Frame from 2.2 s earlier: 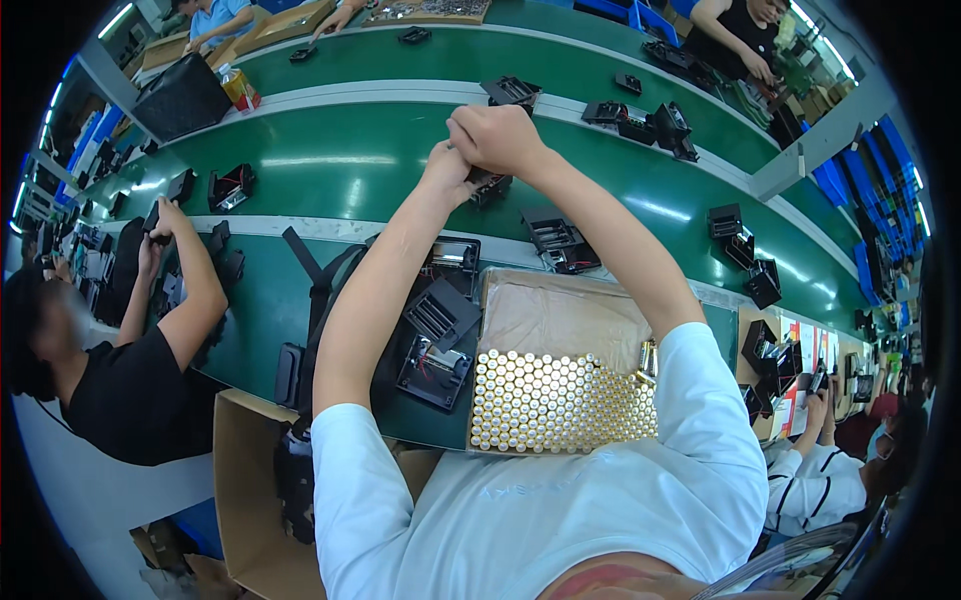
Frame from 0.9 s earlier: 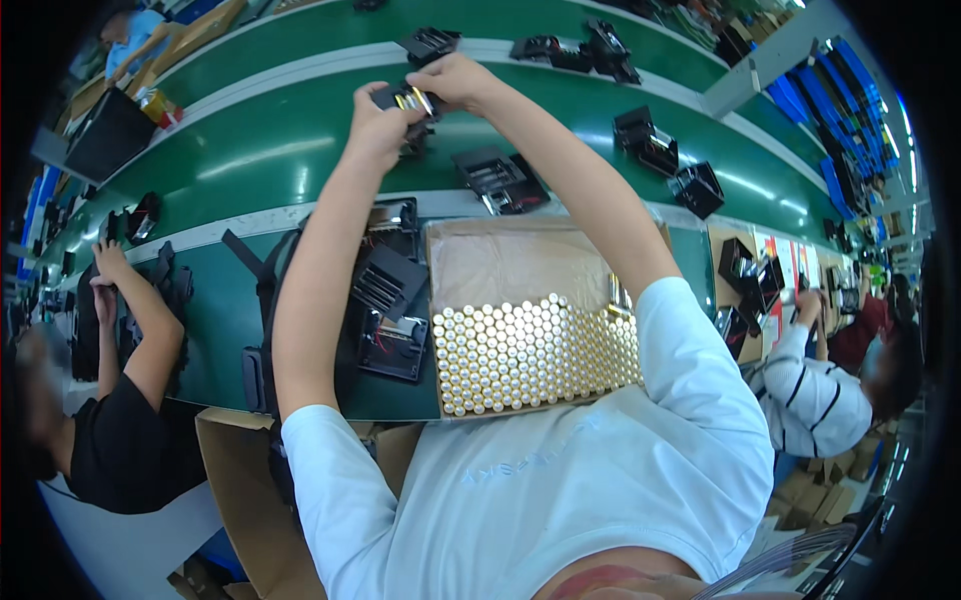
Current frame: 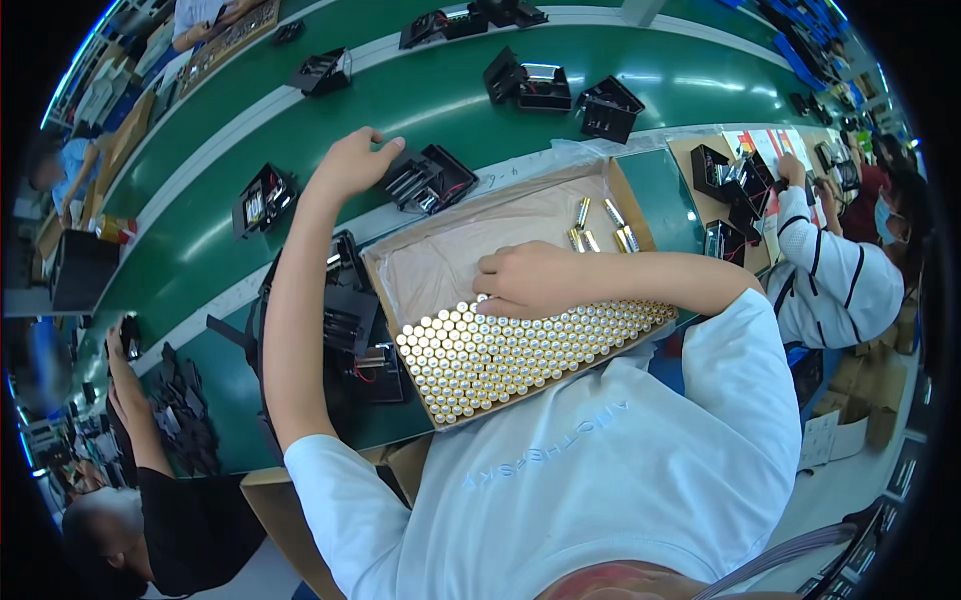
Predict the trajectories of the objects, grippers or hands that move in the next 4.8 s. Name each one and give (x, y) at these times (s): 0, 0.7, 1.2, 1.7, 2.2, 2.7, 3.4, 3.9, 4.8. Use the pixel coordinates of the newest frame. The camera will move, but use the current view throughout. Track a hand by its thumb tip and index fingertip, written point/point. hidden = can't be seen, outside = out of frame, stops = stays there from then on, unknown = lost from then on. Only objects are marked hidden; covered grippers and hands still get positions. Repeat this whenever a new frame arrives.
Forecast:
black plastic housing with battery holder: (529, 81) (486, 84) (373, 110) (305, 163) (299, 174) (292, 174) (282, 176) (286, 189) (181, 264)
black plastic housing with battery holder: (608, 109) (608, 109) (608, 109) (608, 109) (608, 109) (608, 109) (608, 109) (608, 109) (380, 127)
handful of gold AA batteries: hidden hidden (391, 101) (336, 157) (325, 145) (315, 134) (317, 153) (356, 141) (452, 121)
left hand: (393, 142)/(371, 145) (441, 86)/(441, 54) (341, 98)/(344, 88) (286, 141)/(294, 137) (286, 152)/(284, 144) (294, 153)/(275, 148) (279, 164)/(253, 158) (276, 174)/(250, 151) (380, 122)/(376, 112)
right hand: (485, 305)/(490, 286) (471, 310)/(481, 286) (344, 88)/(385, 93) (300, 151)/(314, 142) (285, 144)/(281, 132) (283, 135)/(310, 133) (275, 147)/(297, 158) (360, 142)/(370, 144) (431, 124)/(429, 116)

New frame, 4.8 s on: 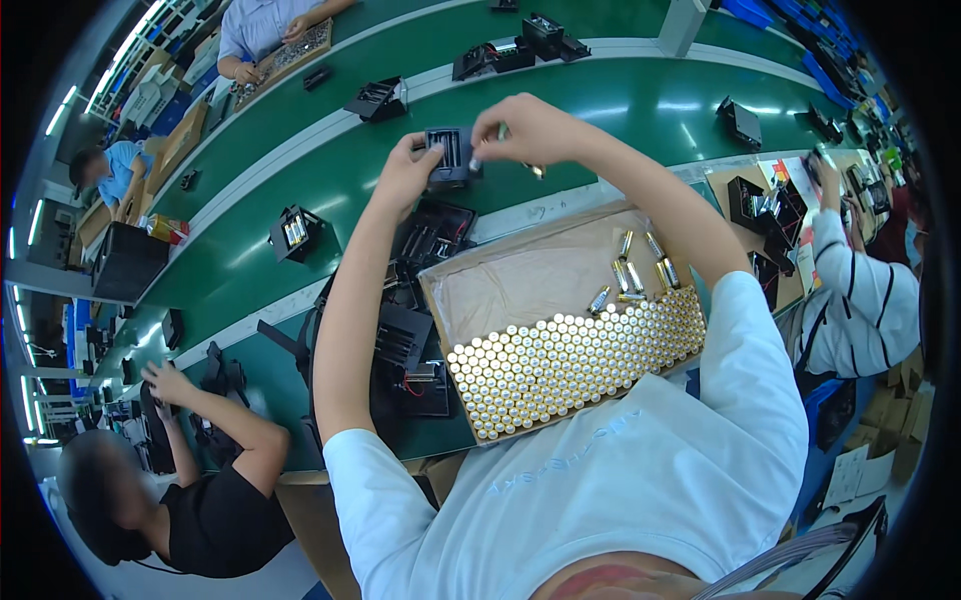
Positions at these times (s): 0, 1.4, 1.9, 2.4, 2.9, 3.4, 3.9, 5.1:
black plastic housing with battery holder: (446, 157) (408, 163) (384, 177) (371, 186) (360, 181) (344, 179) (344, 210) (344, 217)
black plastic housing with battery holder: (739, 123) (739, 123) (739, 123) (739, 123) (739, 123) (739, 123) (739, 123) (591, 145)
handful of gold AA batteries: (508, 153) (435, 142) hidden hidden hidden hidden hidden hidden
left hand: (438, 150)/(434, 139) (394, 156)/(390, 139) (363, 158)/(365, 155) (364, 160)/(354, 159) (377, 159)/(350, 154) (375, 167)/(339, 156) (327, 180)/(301, 172) (547, 150)/(544, 114)
right hand: (488, 155)/(487, 147) (399, 140)/(413, 141) (373, 145)/(379, 144) (370, 157)/(365, 157) (332, 139)/(338, 137) (354, 143)/(381, 152) (443, 207)/(443, 204) (620, 280)/(633, 272)

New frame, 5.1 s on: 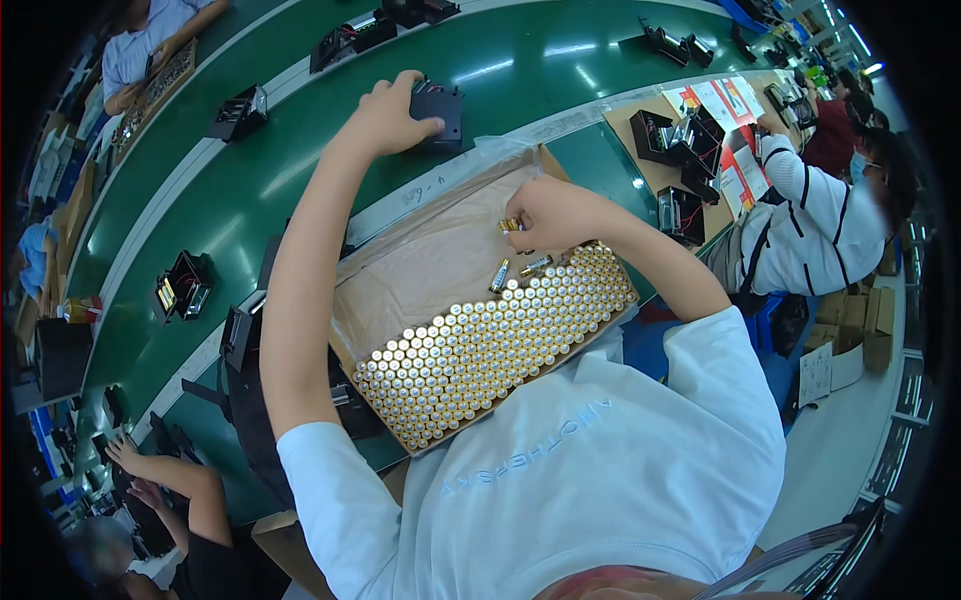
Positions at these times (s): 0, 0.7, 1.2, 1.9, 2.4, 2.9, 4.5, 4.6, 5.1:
black plastic housing with battery holder: (435, 115) (411, 103) (413, 127) (377, 116) (381, 110) (380, 111) (348, 146) stops
handful of gold AA batteries: (512, 225) (537, 235) (513, 203) (399, 103) hidden hidden hidden hidden hidden
handful of gold AA batteries: hidden hidden hidden hidden hidden hidden (541, 173) (591, 176) (594, 196)
left hand: (416, 123)/(408, 85) (399, 109)/(391, 82) (389, 124)/(383, 106) (363, 99)/(351, 102) (365, 88)/(349, 88) (383, 100)/(351, 84) (457, 131)/(458, 116) (519, 199)/(522, 187) (545, 221)/(541, 207)
right hand: (520, 247)/(534, 235) (543, 237)/(551, 224) (519, 217)/(533, 209) (386, 104)/(406, 118) (393, 113)/(391, 98) (503, 201)/(504, 194) (562, 182)/(563, 184) (588, 168)/(588, 181) (591, 202)/(587, 214)

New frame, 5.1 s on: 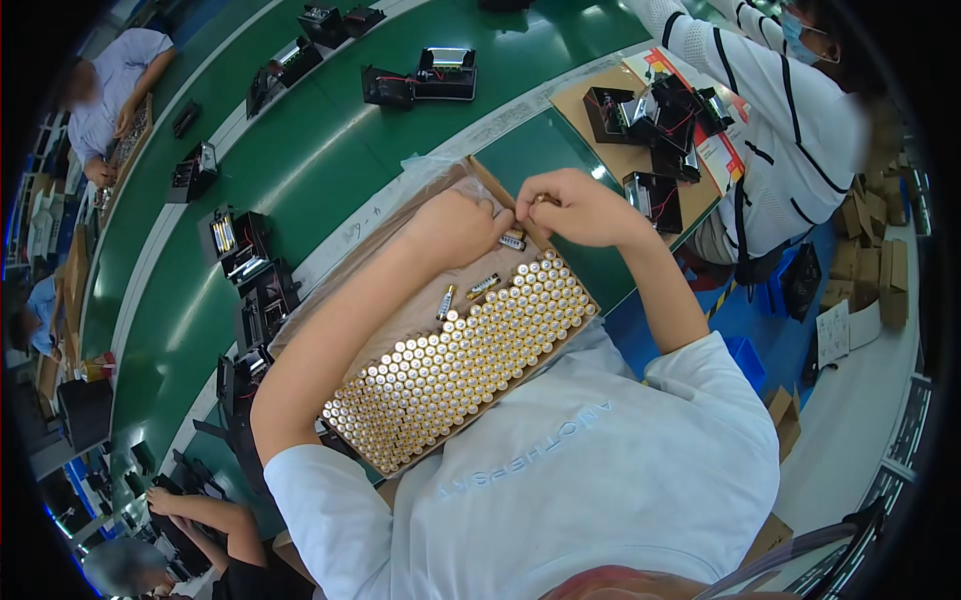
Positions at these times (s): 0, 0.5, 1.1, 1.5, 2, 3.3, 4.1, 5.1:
black plastic housing with battery holder: (420, 78) (420, 78) (353, 122) (308, 147) (285, 179) (228, 249) (229, 249) (138, 413)
black plastic housing with battery holder: hidden outside outside outside outside outside outside (254, 166)
handful of gold AA batteries: (541, 202) (477, 226) (409, 155) (365, 111) (312, 119) (283, 173) hidden hidden
left hand: (497, 232)/(492, 217) (449, 232)/(434, 219) (316, 135)/(312, 104) (330, 132)/(316, 121) (291, 128)/(296, 124) (270, 160)/(247, 160) (219, 204)/(190, 200) (306, 124)/(282, 107)
right hand: (536, 211)/(535, 224) (490, 234)/(503, 216) (407, 172)/(415, 183) (362, 130)/(373, 134) (310, 136)/(341, 133) (252, 148)/(245, 143) (372, 330)/(376, 314) (377, 377)/(383, 346)

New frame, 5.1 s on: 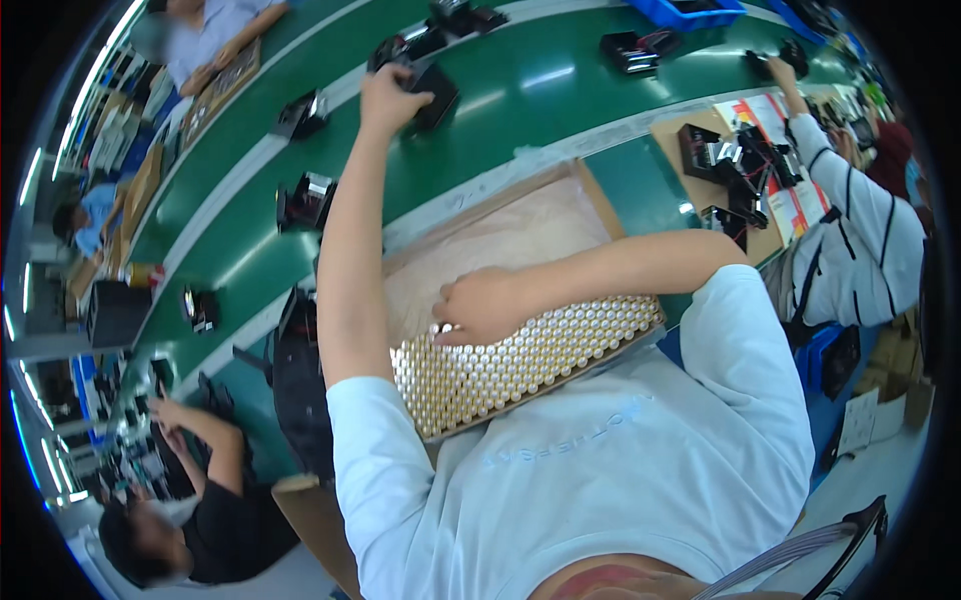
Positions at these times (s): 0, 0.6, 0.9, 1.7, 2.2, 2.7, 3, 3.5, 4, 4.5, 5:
black plastic housing with battery holder: (429, 96) (445, 136) (437, 139) (360, 169) (327, 190) (317, 212) (323, 199) (303, 198) (290, 208) (253, 245) (253, 245)
black plastic housing with battery holder: (637, 51) (637, 51) (637, 51) (637, 51) (637, 51) (637, 51) (637, 51) (637, 51) (406, 130) (364, 151) (286, 182)
handful of gold AA batteries: hidden hidden hidden (384, 151) (363, 171) (356, 195) (346, 165) (362, 164) hidden hidden hidden
left hand: (422, 101)/(402, 80) (434, 116)/(420, 99) (420, 120)/(400, 110) (348, 144)/(353, 141) (325, 151)/(333, 149) (327, 176)/(320, 170) (327, 175)/(317, 165) (326, 186)/(303, 169) (278, 201)/(256, 186) (316, 191)/(305, 168) (364, 131)/(360, 118)
right hand: (443, 343)/(454, 318) (437, 346)/(445, 322) (432, 333)/(442, 312) (354, 138)/(390, 147) (333, 171)/(367, 167) (328, 194)/(339, 178) (301, 167)/(326, 146) (317, 170)/(352, 173) (480, 96)/(488, 80) (454, 79)/(449, 77) (355, 104)/(364, 100)

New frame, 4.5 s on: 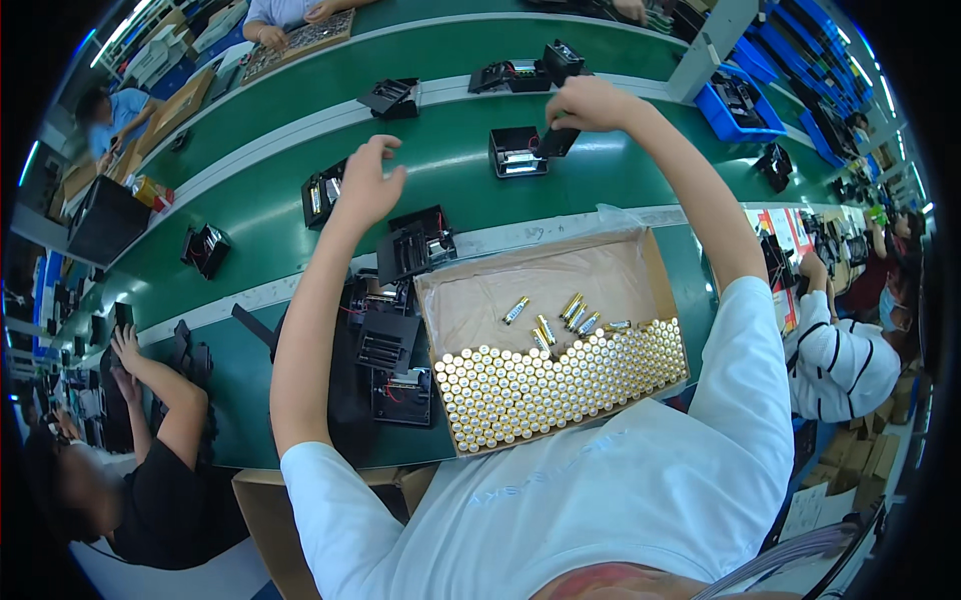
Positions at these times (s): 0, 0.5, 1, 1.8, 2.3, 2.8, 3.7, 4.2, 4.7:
black plastic housing with battery holder: (529, 150) (489, 143) (465, 144) (431, 142) (400, 155) (378, 174) (368, 167) (355, 170) (349, 183)
left hand: (397, 172)/(394, 145) (465, 134)/(459, 121) (453, 129)/(454, 116) (411, 119)/(411, 118) (386, 136)/(377, 135) (362, 152)/(360, 147) (364, 151)/(335, 141) (362, 164)/(335, 141) (341, 160)/(317, 132)
right hand: (563, 123)/(558, 119) (468, 106)/(475, 106) (459, 107)/(460, 102) (442, 129)/(457, 137) (397, 122)/(407, 124) (366, 148)/(368, 142) (341, 118)/(355, 121) (376, 153)/(380, 154) (590, 308)/(564, 295)

